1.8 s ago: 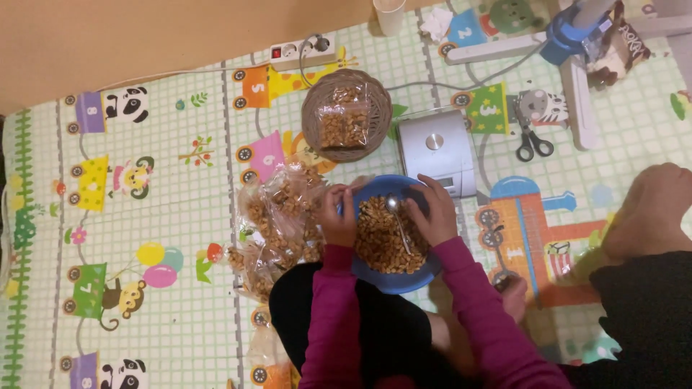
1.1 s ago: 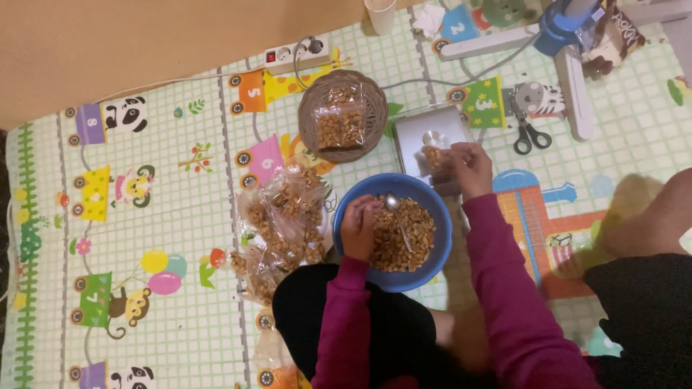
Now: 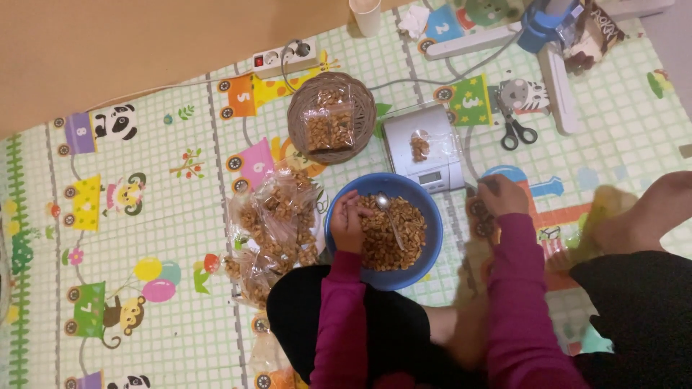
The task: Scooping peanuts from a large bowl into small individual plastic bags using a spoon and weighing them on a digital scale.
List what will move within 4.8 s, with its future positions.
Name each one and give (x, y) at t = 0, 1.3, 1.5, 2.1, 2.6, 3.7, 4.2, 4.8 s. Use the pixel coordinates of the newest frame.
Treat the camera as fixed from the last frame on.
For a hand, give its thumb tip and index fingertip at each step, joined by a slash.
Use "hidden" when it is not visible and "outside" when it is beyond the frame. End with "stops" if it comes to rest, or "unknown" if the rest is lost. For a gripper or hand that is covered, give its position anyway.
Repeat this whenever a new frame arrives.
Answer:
small clear plastic bag of peanuts: (423, 146) (423, 146) (423, 146) (422, 145) (446, 166) (377, 206) (334, 207) (326, 207)
metal spoon: (389, 218) (389, 218) (389, 218) (389, 218) (389, 218) (389, 218) (389, 218) (395, 198)
left hand: (347, 201)/(358, 191) (345, 202)/(339, 191) (345, 201)/(339, 190) (344, 199)/(340, 189) (386, 202)/(368, 182) (388, 206)/(366, 181) (341, 199)/(324, 185) (332, 198)/(319, 186)
right hand: (479, 187)/(486, 181) (480, 178)/(485, 176) (477, 163)/(478, 160) (462, 157)/(466, 156) (440, 163)/(443, 163) (392, 200)/(380, 196) (396, 230)/(404, 222) (408, 190)/(408, 191)

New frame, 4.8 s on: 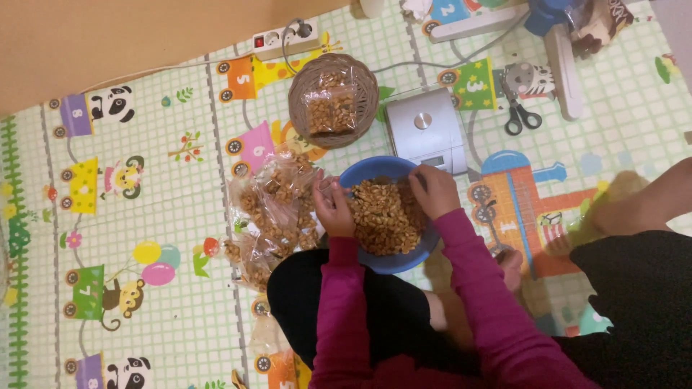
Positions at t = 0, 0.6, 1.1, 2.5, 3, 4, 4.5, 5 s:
small clear plastic bag of peanuts: (328, 192) (332, 193) (333, 194) (372, 197) (371, 197) (336, 194) stops
left hand: (334, 183)/(320, 171) (338, 184)/(324, 171) (340, 184)/(325, 170) (387, 194)/(370, 171) (388, 194)/(370, 171) (344, 181)/(329, 169) stops
right hand: (411, 176)/(411, 176) (413, 176)/(407, 175) (404, 181)/(399, 181) (430, 159)/(419, 163) (421, 163)/(408, 165) (407, 180)/(400, 177) (402, 183)/(394, 182) (410, 175)/(401, 178)

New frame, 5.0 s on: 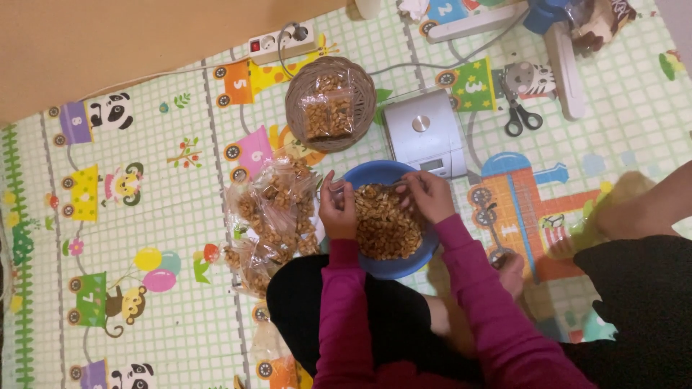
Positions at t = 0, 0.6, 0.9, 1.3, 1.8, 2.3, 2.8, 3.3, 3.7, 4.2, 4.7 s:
small clear plastic bag of peanuts: (337, 196) (366, 198) (373, 196) (362, 194) (327, 197) (328, 196) (333, 196) (360, 196) (367, 194) (339, 196) (333, 197)
metal spoon: (394, 189) (406, 167) (400, 174) (404, 166) (393, 188) (385, 196) (387, 194) (401, 167) (396, 175) (403, 166) (392, 191)
left hand: (346, 185)/(331, 172) (381, 191)/(366, 173) (387, 194)/(369, 173) (377, 187)/(359, 170) (333, 185)/(319, 175) (335, 184)/(321, 174) (340, 184)/(326, 173) (375, 188)/(359, 172) (382, 191)/(363, 170) (350, 184)/(333, 171) (339, 183)/(324, 173)
right hand: (410, 177)/(401, 180) (443, 154)/(429, 155) (426, 159)/(414, 164) (433, 156)/(418, 156) (407, 178)/(401, 179) (393, 193)/(385, 194) (407, 182)/(397, 185) (437, 159)/(424, 159) (419, 165)/(407, 168) (430, 158)/(416, 159) (402, 185)/(394, 183)

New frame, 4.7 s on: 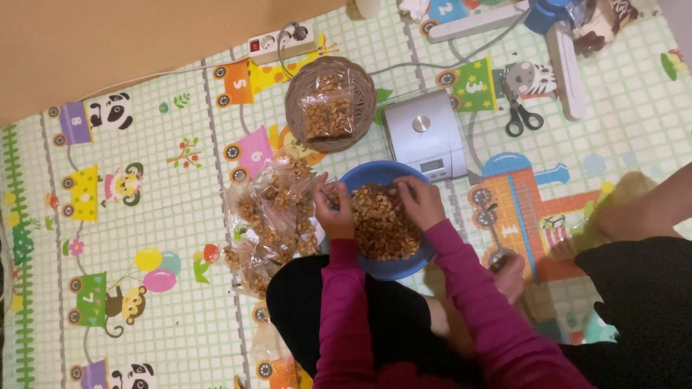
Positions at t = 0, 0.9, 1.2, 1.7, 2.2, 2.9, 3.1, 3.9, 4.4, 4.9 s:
small clear plastic bag of peanuts: (332, 197) (350, 197) (365, 195) (355, 195) (367, 196) (385, 198) (393, 188) (436, 131) stops
metal spoon: (390, 191) (395, 170) (394, 173) (404, 177) (405, 210) (400, 218) stops
left hand: (339, 183)/(324, 173) (364, 187)/(346, 172) (380, 189)/(362, 171) (374, 188)/(350, 169) (385, 191)/(361, 169) (407, 202)/(384, 168) (399, 199)/(381, 174) (375, 187)/(369, 174) (368, 185)/(368, 172) (367, 186)/(366, 174)
right hand: (401, 185)/(393, 182) (432, 160)/(418, 161) (421, 160)/(406, 163) (430, 163)/(420, 165) (416, 209)/(425, 216) (396, 192)/(396, 191) (410, 178)/(406, 179) (460, 138)/(459, 130) (467, 136)/(478, 115) (540, 218)/(458, 157)

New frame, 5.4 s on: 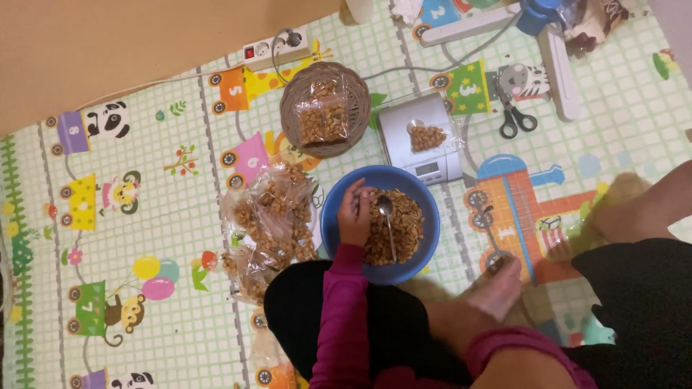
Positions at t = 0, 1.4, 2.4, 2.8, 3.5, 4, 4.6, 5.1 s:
small clear plastic bag of peanuts: (429, 136) (429, 136) (451, 156) (395, 194) (435, 134) (423, 136) stops
left hand: (363, 193)/(364, 180) (361, 192)/(362, 181) (367, 193)/(366, 181) (394, 203)/(387, 187) (372, 195)/(370, 181) (370, 195)/(371, 182) (366, 194)/(368, 182) (356, 192)/(354, 179)
right hand: (516, 313)/(414, 270) (462, 146)/(468, 142) (465, 144)/(468, 146) (413, 180)/(413, 179) (461, 130)/(461, 131) (467, 142)/(467, 131) (500, 161)/(501, 150) (432, 202)/(425, 190)

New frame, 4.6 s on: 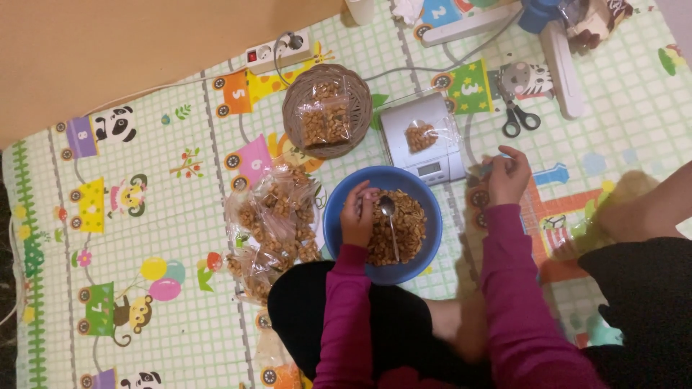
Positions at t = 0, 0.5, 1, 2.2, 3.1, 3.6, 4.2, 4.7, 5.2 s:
small clear plastic bag of peanuts: (423, 135) (423, 135) (423, 135) (423, 135) (423, 135) (428, 144) (378, 192) (375, 202) (376, 205)
left hand: (366, 193)/(368, 182) (357, 192)/(355, 179) (349, 194)/(347, 182) (350, 195)/(351, 185) (349, 195)/(351, 185) (354, 195)/(355, 187) (374, 195)/(367, 182) (381, 200)/(372, 195) (383, 196)/(379, 190)
right hand: (501, 158)/(502, 147) (433, 200)/(426, 189) (423, 200)/(417, 190) (423, 198)/(417, 192) (463, 142)/(465, 141) (461, 139)/(467, 140) (405, 182)/(404, 182) (392, 195)/(391, 190) (394, 196)/(393, 191)

